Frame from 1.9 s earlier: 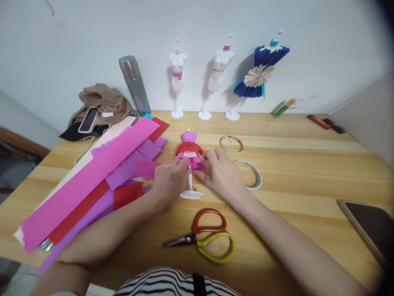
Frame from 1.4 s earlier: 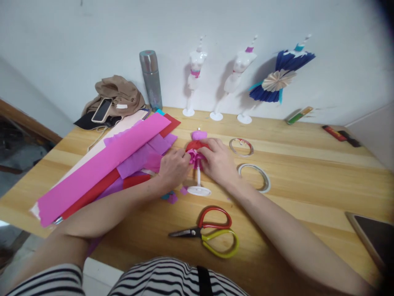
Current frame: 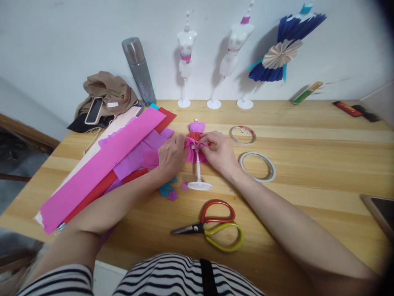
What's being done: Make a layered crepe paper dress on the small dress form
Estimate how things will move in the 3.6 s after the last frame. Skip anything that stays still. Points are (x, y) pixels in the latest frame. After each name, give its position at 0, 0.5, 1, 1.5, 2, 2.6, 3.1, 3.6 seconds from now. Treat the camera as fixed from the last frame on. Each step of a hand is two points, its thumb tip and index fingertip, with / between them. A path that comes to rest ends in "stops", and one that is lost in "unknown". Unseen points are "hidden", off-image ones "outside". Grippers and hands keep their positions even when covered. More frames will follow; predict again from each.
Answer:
left hand: (187, 144)/(183, 143) (191, 154)/(186, 140) (180, 148)/(183, 151) (181, 154)/(182, 157) (185, 148)/(186, 147) (187, 153)/(188, 147) (181, 156)/(187, 145) (186, 154)/(186, 143)
right hand: (201, 144)/(198, 147) (204, 148)/(197, 141) (191, 152)/(187, 154) (190, 149)/(188, 154) (192, 150)/(187, 153) (195, 155)/(191, 147) (200, 159)/(191, 142) (218, 143)/(211, 142)

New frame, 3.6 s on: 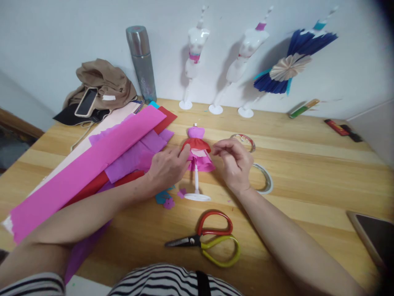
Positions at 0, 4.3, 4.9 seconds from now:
small dress form with purple, red and pink paper dress: (197, 154) (214, 140) (216, 140)
left hand: (186, 160)/(187, 148) (209, 165)/(208, 165) (211, 172)/(209, 169)
right hand: (223, 151)/(215, 150) (200, 157)/(197, 155) (197, 159)/(196, 156)

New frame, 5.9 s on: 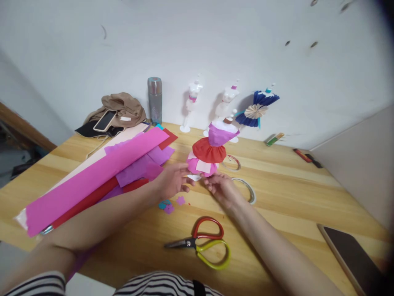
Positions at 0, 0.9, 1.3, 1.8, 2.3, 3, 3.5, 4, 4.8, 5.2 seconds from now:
left hand: (192, 165)/(197, 169) (194, 162)/(189, 166) (191, 158)/(191, 165) (190, 157)/(191, 165) (187, 154)/(192, 164) (197, 166)/(194, 174) (196, 162)/(193, 169) (194, 164)/(193, 166) (193, 167)/(192, 168) (194, 173)/(194, 169)
right hand: (205, 171)/(203, 171) (214, 173)/(217, 179) (213, 173)/(217, 179) (224, 168)/(221, 175) (231, 118)/(227, 109) (240, 120)/(236, 116) (238, 122)/(230, 115) (204, 170)/(202, 170) (195, 165)/(191, 165) (195, 166)/(191, 165)

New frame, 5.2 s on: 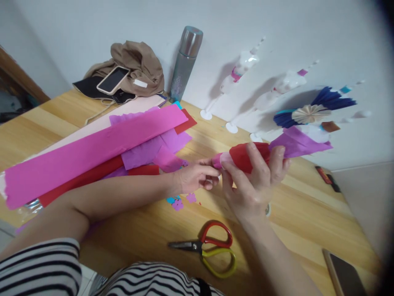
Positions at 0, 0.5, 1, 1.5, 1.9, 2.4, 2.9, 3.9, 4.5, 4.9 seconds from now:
small dress form with purple, red and pink paper dress: (246, 157) (248, 157) (250, 157) (249, 157) (247, 159) (243, 158) (241, 157) (237, 157) (241, 145) (234, 162)
left hand: (222, 174)/(221, 169) (222, 166)/(221, 167) (221, 162)/(221, 168) (219, 158)/(219, 167) (221, 151)/(222, 166) (232, 163)/(224, 168) (234, 161)/(222, 165) (219, 175)/(219, 167) (222, 173)/(221, 174) (228, 197)/(223, 198)
right hand: (224, 166)/(222, 165) (228, 170)/(225, 165) (229, 169)/(227, 167) (230, 178)/(224, 172) (238, 194)/(238, 194) (253, 181)/(242, 188) (244, 179)/(240, 181) (230, 177)/(232, 179) (225, 180)/(221, 176) (222, 205)/(212, 209)

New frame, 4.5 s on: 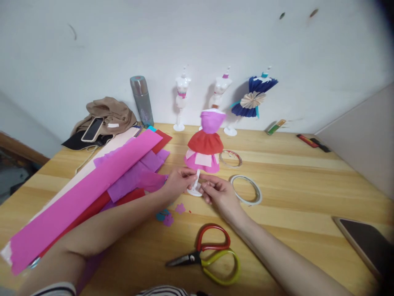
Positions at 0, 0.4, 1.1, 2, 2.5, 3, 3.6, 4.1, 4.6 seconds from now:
small dress form with purple, red and pink paper dress: (205, 148) (202, 165) (194, 175) (195, 174) (196, 173) (196, 173) (196, 173) (193, 175) (192, 163)
left hand: (199, 178)/(197, 179) (206, 199)/(202, 201) (199, 202)/(197, 205) (191, 191)/(201, 187) (202, 196)/(204, 183) (191, 171)/(194, 173) (176, 166)/(180, 167) (173, 166)/(175, 171) (170, 166)/(169, 170)
right hand: (198, 184)/(198, 181) (198, 208)/(191, 215) (207, 197)/(219, 209) (210, 191)/(205, 186) (211, 180)/(204, 177) (217, 177)/(208, 178) (214, 180)/(210, 176) (191, 207)/(207, 214) (191, 197)/(202, 207)

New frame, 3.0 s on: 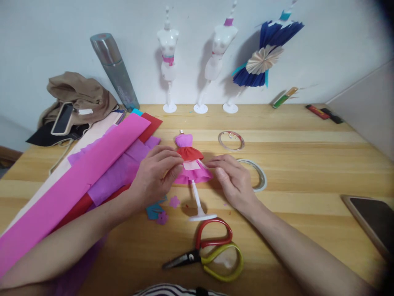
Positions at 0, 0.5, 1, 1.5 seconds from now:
small dress form with purple, red and pink paper dress: (191, 164) (191, 164) (186, 167) (184, 154)
left hand: (182, 165)/(186, 167) (164, 159)/(170, 160) (162, 159)/(165, 164) (158, 159)/(157, 163)
right hand: (215, 167)/(205, 169) (211, 170)/(206, 165) (186, 204)/(205, 210) (184, 197)/(198, 204)

